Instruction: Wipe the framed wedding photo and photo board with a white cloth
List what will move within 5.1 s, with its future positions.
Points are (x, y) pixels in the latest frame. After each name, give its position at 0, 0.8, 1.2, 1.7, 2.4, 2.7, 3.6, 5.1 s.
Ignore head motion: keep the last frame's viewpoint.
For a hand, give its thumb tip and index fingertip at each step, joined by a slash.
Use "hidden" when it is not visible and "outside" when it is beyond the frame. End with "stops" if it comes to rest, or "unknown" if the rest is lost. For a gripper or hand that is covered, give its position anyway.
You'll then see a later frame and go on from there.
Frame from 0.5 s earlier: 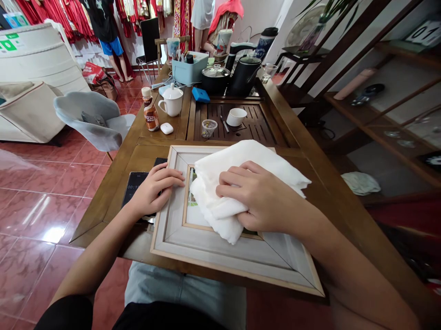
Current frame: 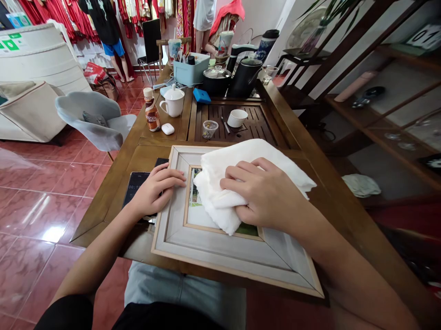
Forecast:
white cloth: (245, 181) (234, 195) (239, 187) (233, 195) (235, 188) (235, 196) (236, 192) hidden
wedding photo in white frame: (230, 212) (231, 212) (231, 212) (229, 212) (227, 210) (221, 212) (214, 232) hidden
left hand: (170, 186)/(185, 188) (169, 187)/(185, 189) (169, 187)/(185, 189) (169, 187)/(185, 190) (175, 192)/(189, 191) (190, 221)/(195, 195) (199, 244)/(192, 191) (287, 309)/(309, 267)
right hand: (241, 195)/(229, 195) (241, 210)/(231, 214) (240, 203)/(229, 205) (241, 210)/(230, 214) (241, 201)/(227, 202) (244, 211)/(226, 212) (213, 223)/(209, 199) unknown

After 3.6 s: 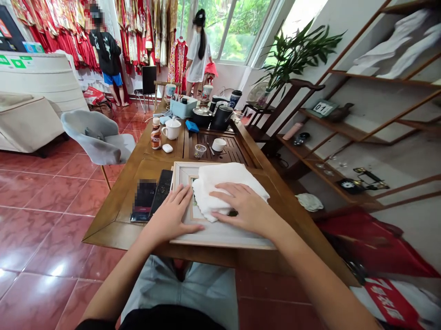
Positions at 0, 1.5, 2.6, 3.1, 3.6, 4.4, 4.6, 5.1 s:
white cloth: (227, 190) hidden (300, 220) hidden hidden (296, 217) (296, 217) (285, 202)
wedding photo in white frame: (220, 204) (319, 249) (298, 232) (302, 230) (295, 225) (286, 219) stops
left hand: (204, 230)/(196, 191) (263, 249)/(270, 220) (287, 244)/(284, 228) (286, 239)/(275, 224) (303, 327)/(312, 318) (151, 209)/(149, 196) (185, 206)/(186, 195) (200, 205)/(202, 189)

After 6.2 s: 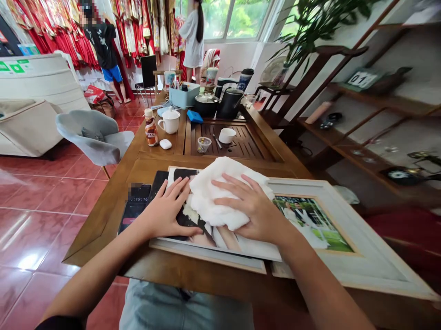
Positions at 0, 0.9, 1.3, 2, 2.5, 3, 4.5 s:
white cloth: (227, 192) (233, 192) (231, 193) (226, 205) (228, 205) (228, 201) (234, 204)
right hand: (224, 220)/(213, 207) (224, 222)/(226, 211) (225, 227)/(224, 215) (225, 235)/(224, 221) (226, 236)/(225, 221) (226, 232)/(225, 220) (229, 235)/(231, 223)

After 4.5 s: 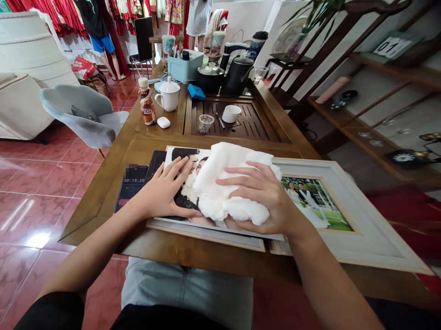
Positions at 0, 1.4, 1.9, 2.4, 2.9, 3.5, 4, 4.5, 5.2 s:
white cloth: (236, 182) (238, 179) (238, 173) (230, 177) (227, 180) (234, 173) (235, 173) (227, 182) (235, 173)
right hand: (228, 214)/(231, 202) (227, 212)/(230, 201) (226, 205)/(225, 191) (225, 211)/(215, 194) (223, 213)/(211, 194) (225, 206)/(214, 188) (225, 205)/(214, 187) (225, 214)/(212, 196) (225, 203)/(215, 186)

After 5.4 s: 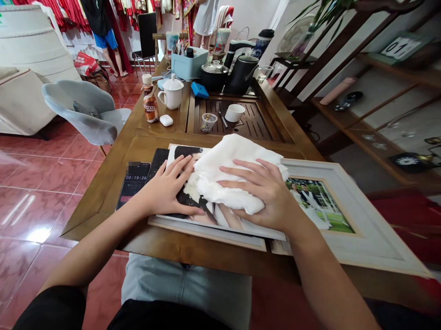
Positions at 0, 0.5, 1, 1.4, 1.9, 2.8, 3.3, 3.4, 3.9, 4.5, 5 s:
white cloth: (238, 172) (241, 171) (241, 171) (238, 173) (234, 178) (231, 183) (232, 180) (240, 176) (239, 178) (241, 181) (243, 182)
right hand: (228, 202)/(218, 186) (229, 203)/(220, 187) (228, 203)/(218, 186) (228, 204)/(217, 187) (228, 210)/(218, 193) (229, 216)/(221, 200) (229, 213)/(222, 199) (231, 207)/(225, 195) (235, 211)/(227, 198) (242, 212)/(236, 204) (247, 211)/(243, 209)

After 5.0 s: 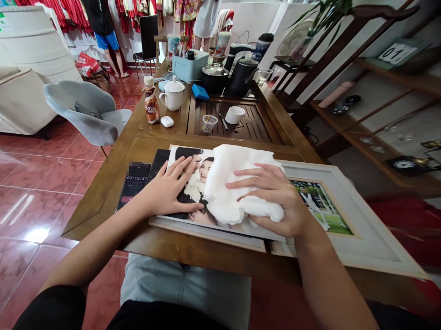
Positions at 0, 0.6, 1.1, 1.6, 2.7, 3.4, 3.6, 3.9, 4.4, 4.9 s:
white cloth: (243, 183) (244, 194) (250, 186) (252, 173) (243, 171) (233, 174) (242, 169) (243, 171) stops
right hand: (247, 212)/(243, 210) (249, 215)/(245, 218) (251, 203)/(243, 200) (248, 194)/(239, 186) (231, 198)/(228, 187) (227, 203)/(221, 190) (230, 199)/(225, 187) (232, 202)/(228, 192) (234, 200)/(231, 192) (237, 201)/(234, 195)

